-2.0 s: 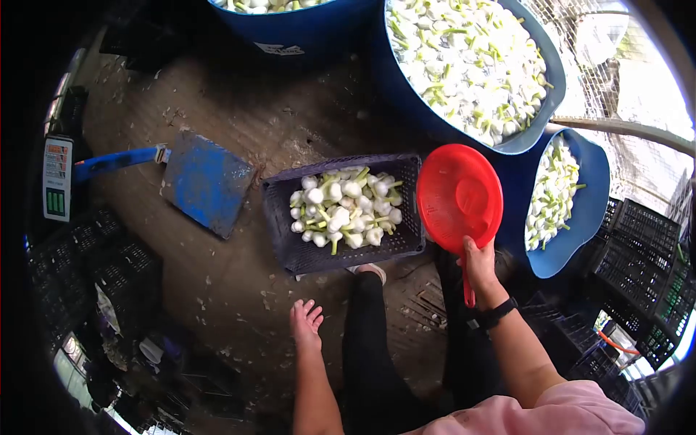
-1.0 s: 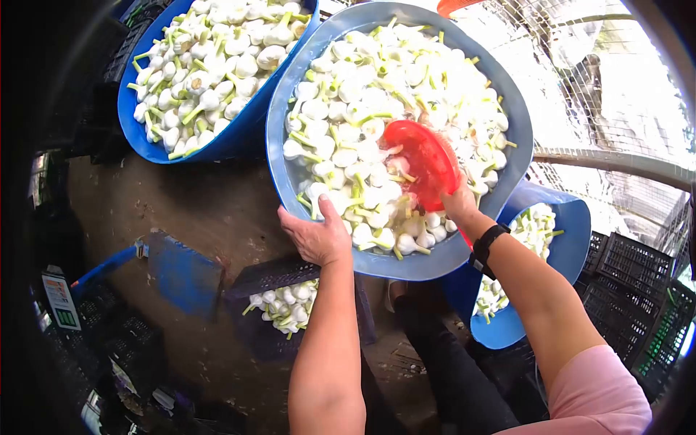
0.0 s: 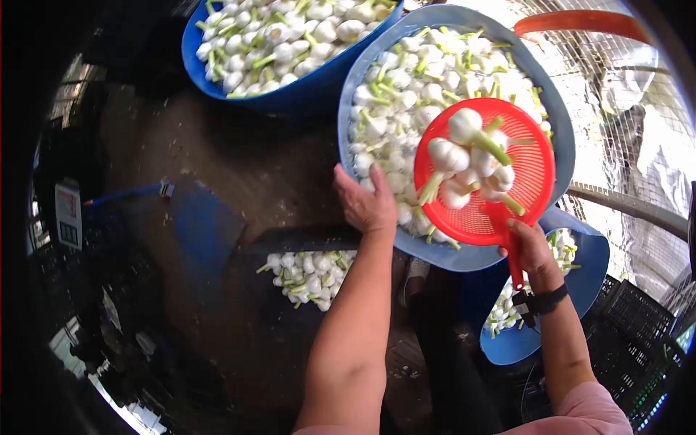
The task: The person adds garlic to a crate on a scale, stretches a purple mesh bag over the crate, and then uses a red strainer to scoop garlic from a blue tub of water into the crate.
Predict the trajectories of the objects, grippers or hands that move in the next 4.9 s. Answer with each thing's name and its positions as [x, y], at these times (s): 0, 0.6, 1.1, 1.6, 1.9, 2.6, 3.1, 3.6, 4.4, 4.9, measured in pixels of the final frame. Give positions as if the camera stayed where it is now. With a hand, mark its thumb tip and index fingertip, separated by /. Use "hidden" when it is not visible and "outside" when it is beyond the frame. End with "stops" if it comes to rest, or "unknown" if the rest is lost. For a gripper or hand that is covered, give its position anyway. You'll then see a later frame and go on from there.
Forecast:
red plastic strainer: [484, 172] [337, 316] [386, 324] [503, 344] [551, 319] [518, 269] [512, 263] [537, 285] [403, 325] [488, 339]
left hand: [375, 166]/[336, 166] [332, 381]/[327, 373] [307, 385]/[304, 378] [323, 382]/[321, 378] [463, 328]/[455, 309] [518, 271]/[505, 259] [516, 273]/[507, 259] [515, 273]/[508, 258] [317, 378]/[315, 372] [391, 354]/[386, 345]
right hand: [510, 220]/[502, 209] [341, 364]/[341, 352] [378, 365]/[380, 360] [493, 381]/[491, 373] [545, 341]/[556, 340] [508, 282]/[505, 281] [515, 282]/[510, 278] [538, 313]/[534, 305] [397, 363]/[402, 351] [485, 375]/[484, 367]

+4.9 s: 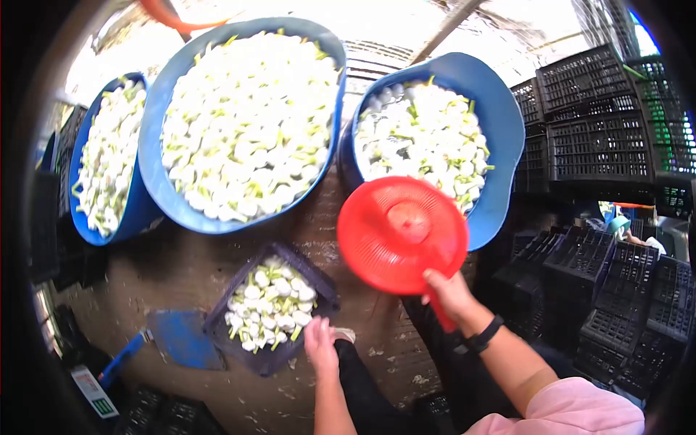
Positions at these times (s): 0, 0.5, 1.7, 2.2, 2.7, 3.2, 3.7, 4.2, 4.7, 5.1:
red plastic strainer: [402, 235] [454, 166] [433, 159] [376, 245] [312, 288] [453, 206] [405, 203] stops
crate with purple mesh: [271, 309] [271, 309] [271, 309] [271, 309] [271, 309] [271, 309] [264, 312] [249, 336] [165, 361] [167, 355]
left hand: [324, 323]/[320, 318] [367, 148]/[349, 149] [368, 156]/[349, 150] [347, 330]/[337, 328] [346, 398]/[338, 396] [323, 394]/[320, 392] [234, 349]/[234, 351] [219, 372]/[222, 372] [185, 403]/[186, 403] [188, 395]/[189, 397]
right hand: [426, 271]/[422, 264] [466, 179]/[479, 169] [457, 167]/[450, 167] [390, 288]/[384, 271] [320, 326]/[322, 310] [442, 239]/[427, 235] [299, 279]/[304, 264] [275, 287]/[276, 289] [141, 319]/[149, 319] [140, 319]/[146, 318]

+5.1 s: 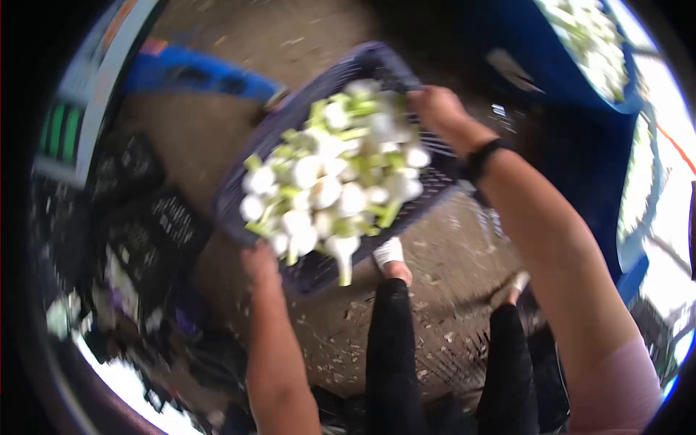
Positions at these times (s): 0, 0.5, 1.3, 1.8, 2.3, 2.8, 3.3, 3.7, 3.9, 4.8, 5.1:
red plastic strainer: [606, 303] [606, 303] [592, 303] [613, 303] [597, 266] [606, 278] [617, 273] [604, 298] [592, 273] [615, 285] [620, 303]
crate with purple mesh: [339, 172] [372, 155] stops
left hand: [259, 237]/[251, 236] [438, 307]/[432, 302] [620, 271]/[623, 263] [620, 269]/[623, 265] [619, 271]/[623, 266] [619, 269]/[622, 265] [621, 271]/[624, 266] [619, 271]/[623, 265] [620, 270]/[623, 267] [621, 271]/[623, 264] [650, 295]/[655, 284]
right hand: [408, 99]/[410, 108] [596, 295]/[590, 287] [607, 295]/[606, 295] [614, 317]/[618, 315] [597, 281]/[595, 279] [607, 296]/[605, 292] [613, 291]/[611, 286] [604, 313]/[609, 311] [593, 290]/[596, 286] [616, 307]/[614, 302] [621, 327]/[618, 320]

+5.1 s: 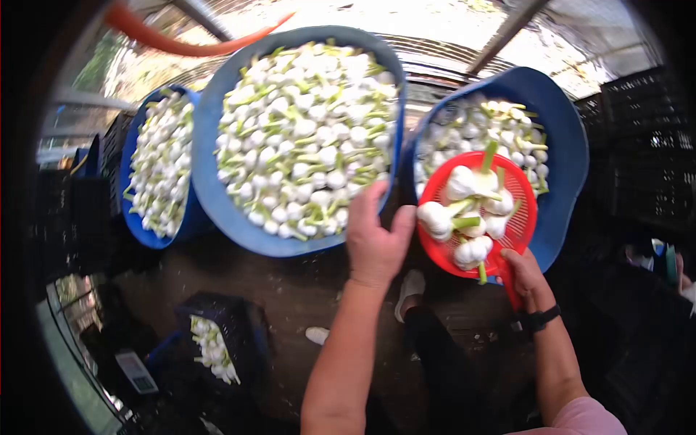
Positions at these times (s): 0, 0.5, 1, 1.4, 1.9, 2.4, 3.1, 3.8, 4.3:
red plastic strainer: [476, 215] [302, 353] [191, 366] [213, 321] [253, 342] [273, 373] [517, 261] [485, 190] [474, 189]
white garlic bulb: hidden [244, 360] [205, 431] outside [264, 432] [261, 417] [297, 263] hidden hidden
left hand: [406, 207]/[384, 185] [255, 367]/[236, 357] [206, 434]/[205, 432] outside [265, 434]/[260, 428] [261, 420]/[254, 411] [292, 268]/[287, 256] [449, 183]/[442, 159] [449, 183]/[445, 167]
right hand: [503, 251]/[497, 242] [325, 379]/[323, 366] [204, 376]/[202, 364] [229, 340]/[229, 328] [271, 364]/[276, 359] [293, 396]/[296, 392] [523, 303]/[515, 298] [488, 206]/[492, 201] [490, 214]/[482, 212]

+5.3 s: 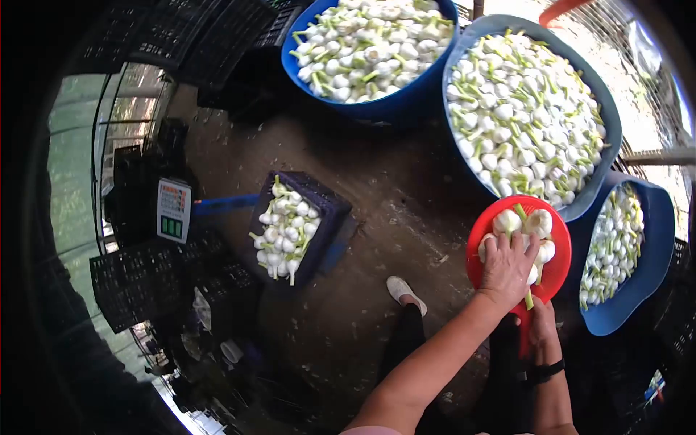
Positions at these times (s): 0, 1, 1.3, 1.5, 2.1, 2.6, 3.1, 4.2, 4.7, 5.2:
red plastic strainer: [519, 250] [287, 278] [287, 265] [291, 256] [280, 247] [272, 243] [286, 244] [270, 254] [273, 245] [281, 248]
white garlic bulb: hidden [256, 272] [256, 257] [264, 250] [232, 260] hidden hidden hidden hidden hidden
pair of garlic bulbs: hidden hidden hidden hidden [279, 271] [259, 265] [240, 274] [222, 294] [230, 289] [247, 279]
left hand: [522, 280]/[531, 232] [269, 269]/[258, 260] [266, 257]/[257, 248] [272, 251]/[269, 245] [229, 277]/[227, 269] [264, 273]/[250, 265] [239, 285]/[232, 271] [216, 302]/[220, 290] [221, 295]/[225, 282] [237, 287]/[239, 268]
right hand: [530, 295]/[524, 286] [301, 298]/[304, 296] [301, 283]/[304, 282] [304, 271]/[307, 270] [289, 263]/[294, 264] [278, 265]/[282, 265] [292, 267]/[296, 264] [276, 283]/[279, 278] [279, 275]/[284, 273] [285, 282]/[290, 279]

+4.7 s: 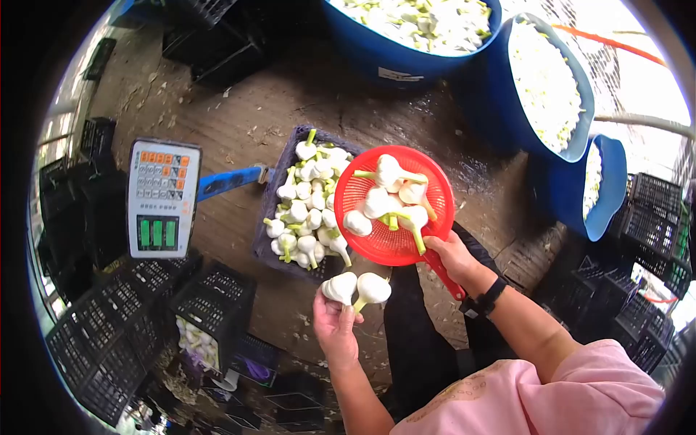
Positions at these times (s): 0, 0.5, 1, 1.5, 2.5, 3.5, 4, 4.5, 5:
red plastic strainer: [394, 206] [408, 206] [494, 200] [612, 208] [582, 180] [595, 181] [488, 227] [446, 242] [484, 245]
pair of garlic bulbs: [357, 288] [396, 259] [490, 227] hidden hidden hidden hidden hidden hidden
white garlic bulb: hidden hidden hidden hidden hidden [605, 164] [452, 208] hidden hidden
garlic bulb with thick green stem: hidden hidden hidden hidden hidden [605, 172] [505, 236] [372, 321] [372, 339]
left hand: [352, 304]/[330, 283] [390, 274]/[366, 249] [507, 246]/[504, 207] [601, 182]/[600, 175] [593, 161]/[595, 161] [608, 193]/[610, 170] [509, 243]/[499, 228] [374, 333]/[350, 314] [374, 350]/[355, 336]
right hand: [425, 238]/[420, 236] [435, 244]/[428, 241] [513, 238]/[501, 231] [618, 228]/[614, 225] [581, 186]/[577, 186] [601, 209]/[597, 203] [516, 252]/[508, 247] [478, 262]/[471, 258] [515, 268]/[505, 262]

